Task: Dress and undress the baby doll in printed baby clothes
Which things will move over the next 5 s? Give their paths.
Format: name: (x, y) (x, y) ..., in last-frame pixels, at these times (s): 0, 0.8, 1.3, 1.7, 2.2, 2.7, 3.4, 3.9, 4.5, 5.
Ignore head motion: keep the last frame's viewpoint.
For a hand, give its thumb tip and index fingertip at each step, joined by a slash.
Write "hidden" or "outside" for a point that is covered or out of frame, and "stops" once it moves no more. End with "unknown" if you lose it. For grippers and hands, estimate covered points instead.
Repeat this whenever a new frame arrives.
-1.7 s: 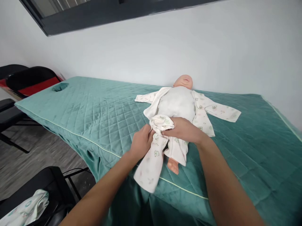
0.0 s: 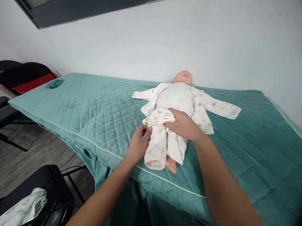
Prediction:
printed white baby pants: (161, 138) (163, 134) (166, 138) (166, 138) (166, 138) (165, 139) (165, 140) (165, 135) (168, 131) (168, 131)
printed long-sleeved baby shirt: (200, 105) (200, 105) (199, 94) (195, 94) (203, 107) (202, 104) (201, 94) stops
left hand: (152, 126)/(152, 131) (147, 107)/(147, 112) (158, 93)/(156, 96) (147, 94)/(145, 97) (161, 96)/(161, 99) (161, 123)/(164, 120) (165, 123)/(165, 124) (167, 105)/(163, 109) (157, 94)/(154, 99) (158, 97)/(156, 102)
right hand: (167, 122)/(163, 120) (165, 118)/(164, 113) (196, 103)/(198, 103) (195, 104)/(196, 106) (216, 103)/(215, 98) (205, 103)/(212, 95) (167, 125)/(175, 126) (174, 119)/(178, 122) (191, 103)/(195, 112) (189, 104)/(192, 110)

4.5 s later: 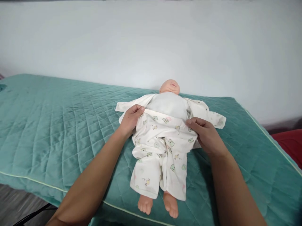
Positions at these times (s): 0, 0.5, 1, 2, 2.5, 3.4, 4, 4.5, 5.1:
baby doll: (168, 105) (168, 105) (168, 105) (168, 105) (168, 105) (168, 104) (168, 103) (168, 103) (168, 97)
left hand: (146, 107)/(143, 113) (147, 110)/(145, 115) (145, 125)/(148, 121) unknown
right hand: (186, 120)/(190, 128) (183, 119)/(186, 124) (183, 136)/(184, 133) (182, 128)/(186, 120) (181, 124)/(183, 121) (182, 124)/(185, 121) (179, 128)/(183, 121) (183, 125)/(184, 122) (188, 121)/(190, 117)

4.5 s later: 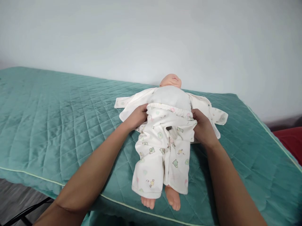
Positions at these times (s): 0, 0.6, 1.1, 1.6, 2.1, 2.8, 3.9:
printed white baby pants: (164, 143) (164, 145) (162, 149) (163, 138) (163, 139) (163, 138) (166, 135)
baby doll: (170, 98) (170, 92) stops
left hand: (150, 116)/(157, 113) (146, 108)/(148, 106) (158, 114)/(156, 112) (161, 95)/(156, 97) (154, 100)/(152, 102) (151, 111)/(152, 110) (153, 100)/(157, 102)
right hand: (185, 121)/(186, 118) (190, 117)/(192, 113) (179, 122)/(185, 119) (179, 101)/(185, 107) (187, 104)/(189, 107) (186, 116)/(186, 120) (182, 111)/(190, 112)

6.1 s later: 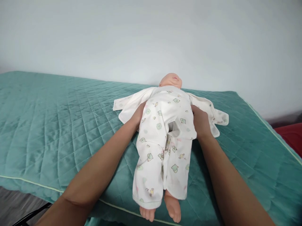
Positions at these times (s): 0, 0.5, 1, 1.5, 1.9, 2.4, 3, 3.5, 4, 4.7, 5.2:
printed white baby pants: (165, 139) (164, 138) (165, 138) (162, 141) (163, 143) (164, 139) (162, 136) (165, 142) (173, 155) (169, 160) (162, 145)
baby doll: (169, 92) (169, 92) (168, 86) stops
right hand: (187, 113)/(182, 111) (187, 109)/(186, 106) (194, 100)/(192, 99) (174, 99)/(179, 102) (175, 95)/(178, 100) (171, 90)/(176, 94) (190, 135)/(192, 122) (182, 184)/(182, 177) (211, 209)/(200, 206) outside (163, 194)/(156, 191)

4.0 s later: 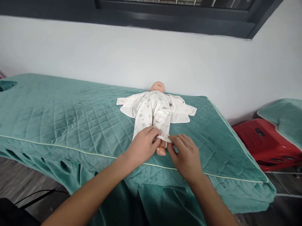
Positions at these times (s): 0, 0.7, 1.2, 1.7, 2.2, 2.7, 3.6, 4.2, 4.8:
printed white baby pants: (154, 116) (153, 123) (152, 118) (154, 137) stops
printed long-sleeved baby shirt: (179, 109) (179, 109) (179, 109) (179, 109) (179, 109) (179, 109) (177, 111) (163, 102) (164, 111)
left hand: (158, 137)/(160, 139) (140, 152)/(146, 146) (136, 145)/(138, 146) (126, 142)/(130, 139) (145, 123)/(150, 118) (145, 120)/(146, 118) (125, 110)/(120, 109) (152, 108)/(155, 105) (154, 86)/(157, 86)
right hand: (171, 141)/(167, 143) (163, 162)/(166, 169) (150, 145)/(146, 144) (162, 140)/(160, 138) (164, 123)/(163, 123) (167, 124)/(164, 126) (184, 117)/(192, 115) (159, 114)/(165, 118) (161, 89)/(163, 94)

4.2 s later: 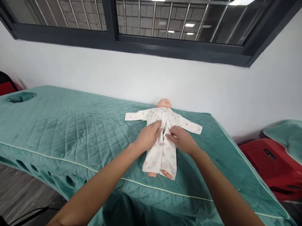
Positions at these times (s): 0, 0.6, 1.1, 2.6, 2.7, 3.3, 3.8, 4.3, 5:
left hand: (161, 128)/(163, 125) (161, 105)/(164, 104) (163, 107)/(162, 110) (165, 108)/(165, 109) (164, 109)/(165, 109) (165, 106)/(166, 108) (162, 109)/(166, 108) stops
right hand: (167, 134)/(173, 138) (167, 107)/(169, 111) (167, 110)/(169, 112) (168, 109)/(166, 108) (167, 109)/(166, 108) (166, 110)/(165, 109) (166, 110)/(166, 110) (168, 110)/(166, 110) (171, 111)/(166, 110)

